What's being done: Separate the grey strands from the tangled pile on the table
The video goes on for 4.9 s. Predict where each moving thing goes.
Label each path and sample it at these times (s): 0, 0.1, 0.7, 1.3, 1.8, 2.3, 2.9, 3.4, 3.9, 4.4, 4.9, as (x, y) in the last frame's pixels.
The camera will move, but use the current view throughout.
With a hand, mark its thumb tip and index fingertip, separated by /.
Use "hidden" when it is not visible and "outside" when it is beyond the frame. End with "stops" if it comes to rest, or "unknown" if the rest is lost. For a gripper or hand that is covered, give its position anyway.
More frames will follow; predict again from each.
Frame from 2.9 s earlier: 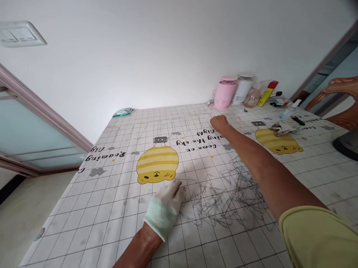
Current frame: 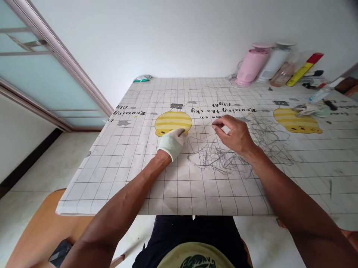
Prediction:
thin grey strand: (209, 130) (213, 128) (202, 133) (201, 134) (198, 134) (197, 141) (198, 134) (194, 139) (189, 145) (192, 151) (189, 143)
left hand: (182, 133)/(186, 134) (182, 133)/(186, 134) (194, 130)/(198, 134) (194, 137)/(199, 137) (191, 133)/(194, 135) (197, 136)/(198, 144) (193, 132)/(195, 137) (189, 128)/(188, 134) (183, 136)/(181, 140) (182, 147)/(182, 150) (181, 139)/(177, 145)
right hand: (215, 127)/(212, 128) (218, 122)/(217, 124) (207, 130)/(210, 132) (204, 134)/(205, 139) (202, 138)/(203, 141) (194, 144)/(197, 148) (205, 134)/(203, 132) (206, 137)/(202, 143) (202, 146)/(196, 152) (203, 153)/(200, 158) (201, 149)/(195, 148)

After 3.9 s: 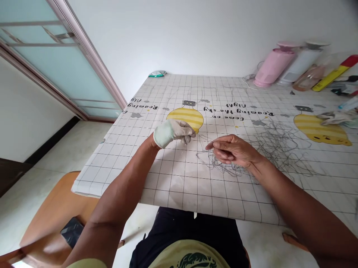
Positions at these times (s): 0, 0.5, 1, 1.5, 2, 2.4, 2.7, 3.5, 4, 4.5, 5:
thin grey strand: (201, 141) (202, 148) (200, 140) (202, 136) (202, 134) (199, 138) (200, 135) (200, 141) (198, 143) (198, 136) (199, 140)
left hand: (195, 132)/(193, 137) (193, 143)/(192, 146) (192, 135)/(188, 141) (191, 132)/(190, 137) (191, 128)/(191, 133) (188, 134)/(188, 137) (189, 131)/(189, 135) (192, 136)/(192, 139) (195, 142)/(195, 146) (192, 131)/(190, 134) (192, 133)/(192, 136)
right hand: (214, 144)/(207, 149) (215, 151)/(210, 156) (212, 147)/(206, 146) (216, 140)/(209, 143) (212, 142)/(207, 140) (212, 147)/(206, 149) (212, 142)/(208, 141) (207, 146)/(204, 154) (206, 152)/(197, 143) (211, 145)/(203, 144) (206, 151)/(204, 150)

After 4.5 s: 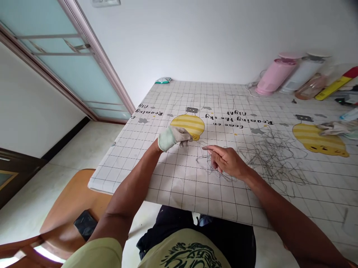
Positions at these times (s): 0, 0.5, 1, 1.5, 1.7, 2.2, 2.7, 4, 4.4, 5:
thin grey strand: (198, 144) (199, 147) (202, 141) (195, 144) (196, 143) (183, 138) (164, 115) (158, 104) hidden hidden
left hand: (192, 139)/(191, 141) (193, 141)/(193, 144) (189, 136)/(189, 139) (187, 134)/(187, 138) (188, 135)/(186, 137) (182, 129)/(179, 135) unknown
right hand: (209, 152)/(202, 151) (204, 157)/(203, 156) (218, 142)/(213, 148) (203, 157)/(200, 158) (203, 155)/(203, 156) (186, 142)/(191, 149) (164, 110)/(167, 115) (155, 100)/(159, 102) (188, 116)/(192, 119) (206, 143)/(206, 145)

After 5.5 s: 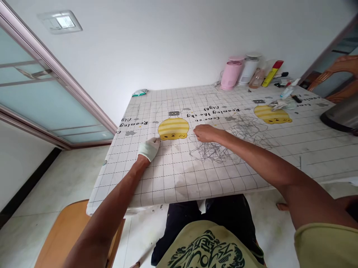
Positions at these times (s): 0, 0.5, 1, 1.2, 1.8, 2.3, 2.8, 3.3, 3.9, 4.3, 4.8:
thin grey strand: (194, 135) (205, 122) (200, 124) (193, 127) (193, 130) (189, 134) (188, 135) (187, 127) (187, 130) (186, 129) (185, 140)
left hand: (159, 139)/(160, 144) (160, 139)/(160, 144) (179, 128)/(180, 127) (186, 128)/(187, 125) (184, 132)/(187, 132) (186, 134)/(187, 139) (183, 132)/(186, 135) (176, 127)/(180, 125) (180, 133)/(184, 133) (178, 129)/(181, 133) (177, 139)/(177, 142)
right hand: (200, 138)/(200, 139) (206, 123)/(207, 123) (204, 122)/(205, 123) (197, 126)/(198, 128) (197, 129)/(198, 131) (191, 137)/(194, 140) (190, 136)/(187, 141) (193, 127)/(191, 130) (192, 130)/(190, 133) (191, 130)/(191, 132) (194, 144)/(193, 144)

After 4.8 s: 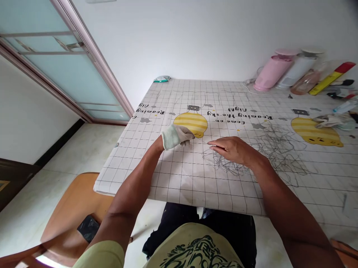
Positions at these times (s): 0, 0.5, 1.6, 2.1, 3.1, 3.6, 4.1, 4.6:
thin grey strand: (201, 141) (202, 140) (203, 141) (198, 141) (201, 139) (201, 144) (192, 122) (163, 111)
left hand: (193, 138)/(192, 141) (192, 137)/(192, 139) (191, 136)/(191, 138) (193, 140)/(193, 141) (189, 137)/(190, 138) (190, 124)/(189, 133) unknown
right hand: (212, 148)/(210, 148) (212, 151)/(208, 145) (213, 148)/(215, 151) (209, 151)/(198, 143) (213, 150)/(208, 145) (206, 147)/(210, 153) (191, 121)/(196, 127) (162, 109)/(162, 108)

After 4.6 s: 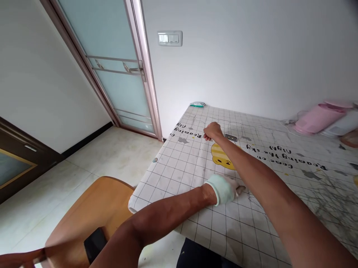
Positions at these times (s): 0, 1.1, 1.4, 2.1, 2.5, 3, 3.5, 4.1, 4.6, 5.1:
thin grey strand: hidden hidden hidden hidden (277, 187) (298, 182) (287, 180) (282, 173) (282, 181) (281, 178)
left hand: (245, 189)/(235, 191) (236, 194)/(234, 193) (245, 188)/(231, 190) unknown
right hand: (203, 133)/(204, 132) (204, 127)/(205, 128) (211, 125)/(213, 128) (278, 188)/(270, 185) (283, 189)/(282, 195) (302, 184)/(302, 186) (299, 182)/(291, 184) (300, 177)/(286, 174) (296, 185)/(282, 178) (293, 180)/(286, 182)

